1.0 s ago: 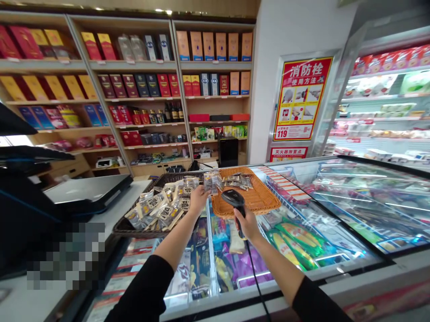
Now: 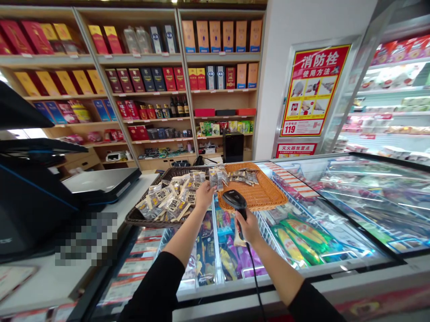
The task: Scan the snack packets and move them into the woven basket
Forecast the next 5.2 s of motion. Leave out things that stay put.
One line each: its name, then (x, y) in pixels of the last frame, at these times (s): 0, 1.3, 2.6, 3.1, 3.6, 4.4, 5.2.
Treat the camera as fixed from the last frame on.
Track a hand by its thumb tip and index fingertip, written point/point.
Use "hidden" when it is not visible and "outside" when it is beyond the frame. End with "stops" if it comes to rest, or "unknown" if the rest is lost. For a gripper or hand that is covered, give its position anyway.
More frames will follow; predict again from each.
black handheld barcode scanner: (236, 203) (270, 195) (249, 199) (249, 200) stops
left hand: (214, 186)/(215, 182) (227, 179)/(224, 176) (229, 190)/(225, 188) (228, 190)/(225, 188) (183, 190)/(189, 180) (191, 174)/(184, 168) (198, 184)/(192, 172)
right hand: (236, 210)/(237, 217) (269, 199)/(268, 208) (248, 206)/(245, 210) (248, 207)/(245, 208) (251, 208)/(250, 214) stops

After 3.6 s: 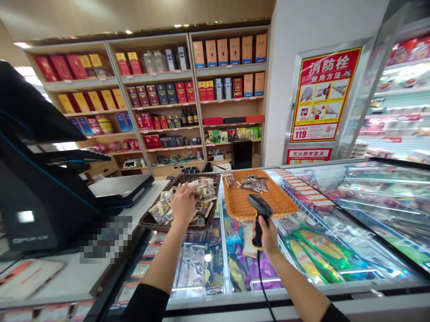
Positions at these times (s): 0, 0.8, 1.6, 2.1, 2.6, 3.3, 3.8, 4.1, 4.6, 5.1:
black handheld barcode scanner: (260, 209) (259, 210) (259, 210) (259, 211) (261, 207) (276, 204) (275, 205) (275, 204) (275, 204) (267, 206)
clear snack packet: (230, 180) (230, 180) (230, 180) (230, 180) (230, 180) (230, 180) (230, 168) (230, 173) (251, 196) (246, 191)
left hand: (193, 195)/(198, 187) (200, 180)/(194, 175) (207, 190)/(201, 178) (215, 190)/(215, 185) (231, 182)/(231, 178) (252, 189)/(255, 183) (236, 178)/(232, 166) (231, 180)/(231, 170) (249, 200)/(254, 193) (250, 196)/(245, 197)
right hand: (259, 216)/(258, 222) (258, 215)/(257, 223) (258, 214)/(257, 223) (258, 215)/(256, 223) (260, 212)/(258, 220) (275, 206)/(269, 214) (274, 207)/(270, 213) (273, 206)/(268, 213) (275, 205)/(271, 213) (265, 211)/(264, 218)

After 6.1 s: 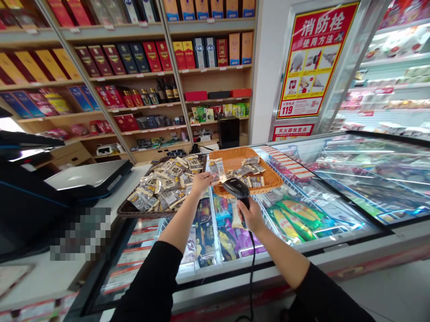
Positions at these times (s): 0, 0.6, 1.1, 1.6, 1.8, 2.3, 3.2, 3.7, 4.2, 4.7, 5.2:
black handheld barcode scanner: (238, 191) (242, 189) (252, 184) (242, 188) (239, 188) (240, 190) (243, 190) (255, 183) (256, 182) (244, 186) (246, 186)
clear snack packet: hidden hidden (231, 177) (220, 169) (219, 169) (219, 171) (200, 175) hidden hidden hidden hidden
clear snack packet: hidden hidden hidden hidden hidden hidden hidden hidden (230, 171) (223, 162) (228, 163)
left hand: (219, 174)/(211, 181) (191, 178)/(196, 169) (232, 183)/(225, 184) (220, 171)/(220, 174) (217, 173)/(218, 174) (216, 175)/(217, 176) (194, 175)/(194, 171) (222, 174)/(223, 168) (228, 170)/(229, 172) (224, 172)/(220, 171) (226, 175)/(221, 172)
right hand: (237, 200)/(239, 206) (241, 196)/(243, 202) (251, 188)/(251, 195) (241, 196)/(242, 202) (239, 198)/(240, 203) (239, 198)/(240, 203) (242, 196)/(243, 201) (253, 188)/(253, 194) (254, 186)/(253, 192) (243, 195)/(242, 198) (244, 194)/(244, 198)

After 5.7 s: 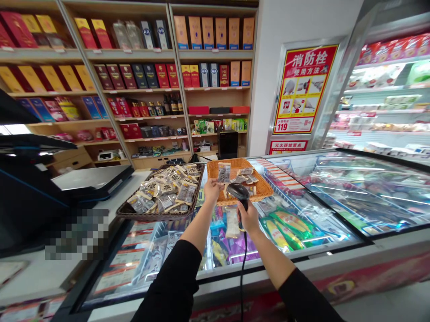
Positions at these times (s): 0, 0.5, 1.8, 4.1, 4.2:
black handheld barcode scanner: (239, 194) (242, 194) (244, 192) (266, 192) (265, 193)
left hand: (221, 183)/(218, 180) (178, 196)/(184, 185) (224, 178)/(225, 181) (240, 190)/(239, 183) (237, 185)/(234, 181)
right hand: (238, 201)/(239, 207) (240, 200)/(240, 207) (242, 200)/(242, 206) (266, 196)/(263, 204) (264, 196)/(262, 204)

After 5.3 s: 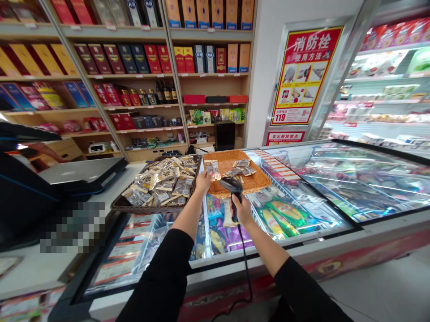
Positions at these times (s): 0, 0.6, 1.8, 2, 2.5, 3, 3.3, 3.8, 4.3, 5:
black handheld barcode scanner: (233, 188) (236, 191) (255, 176) (255, 176) (255, 178) (232, 182) (234, 182) (235, 184) (244, 181) (251, 180)
clear snack packet: hidden hidden hidden (234, 171) (225, 169) (220, 174) (220, 172) hidden hidden hidden
clear snack packet: hidden hidden hidden hidden hidden hidden hidden hidden (230, 182) (230, 172)
left hand: (211, 173)/(213, 175) (214, 172)/(214, 174) (225, 174)/(226, 172) (230, 172)/(230, 172) (225, 174)/(225, 173) (217, 178)/(219, 175) (217, 179)/(219, 175) (176, 171)/(183, 159) (174, 181)/(186, 172) (228, 177)/(229, 177)
right hand: (232, 194)/(233, 200) (235, 198)/(235, 205) (253, 179)/(252, 188) (254, 181)/(252, 187) (254, 182)/(252, 189) (230, 188)/(230, 193) (233, 188)/(232, 195) (234, 189)/(233, 196) (244, 186)/(242, 191) (251, 182)/(247, 190)

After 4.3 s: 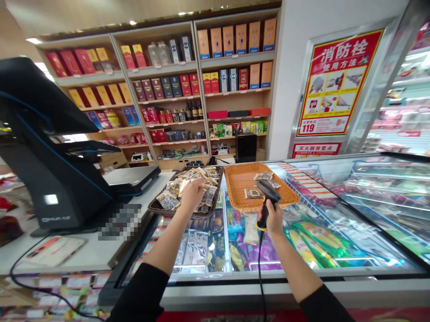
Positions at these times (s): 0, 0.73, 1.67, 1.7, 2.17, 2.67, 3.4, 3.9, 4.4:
black handheld barcode scanner: (267, 193) (275, 193) (244, 202) (243, 202) (247, 202) (248, 202) (293, 196) (293, 197) (248, 201)
clear snack packet: (253, 193) (252, 183) (224, 181) (223, 181) (222, 176) (187, 179) hidden hidden hidden
clear snack packet: (263, 177) (263, 177) (263, 177) (263, 177) (263, 177) (263, 177) (262, 176) (261, 176) (229, 179)
left hand: (199, 188)/(210, 181) (250, 188)/(251, 188) unknown
right hand: (267, 199)/(265, 204) (275, 195)/(271, 203) (244, 210)/(245, 217) (244, 210)/(245, 217) (246, 209)/(247, 217) (247, 207)/(249, 215) (291, 199)/(290, 209) (290, 199)/(289, 208) (247, 207)/(249, 214)

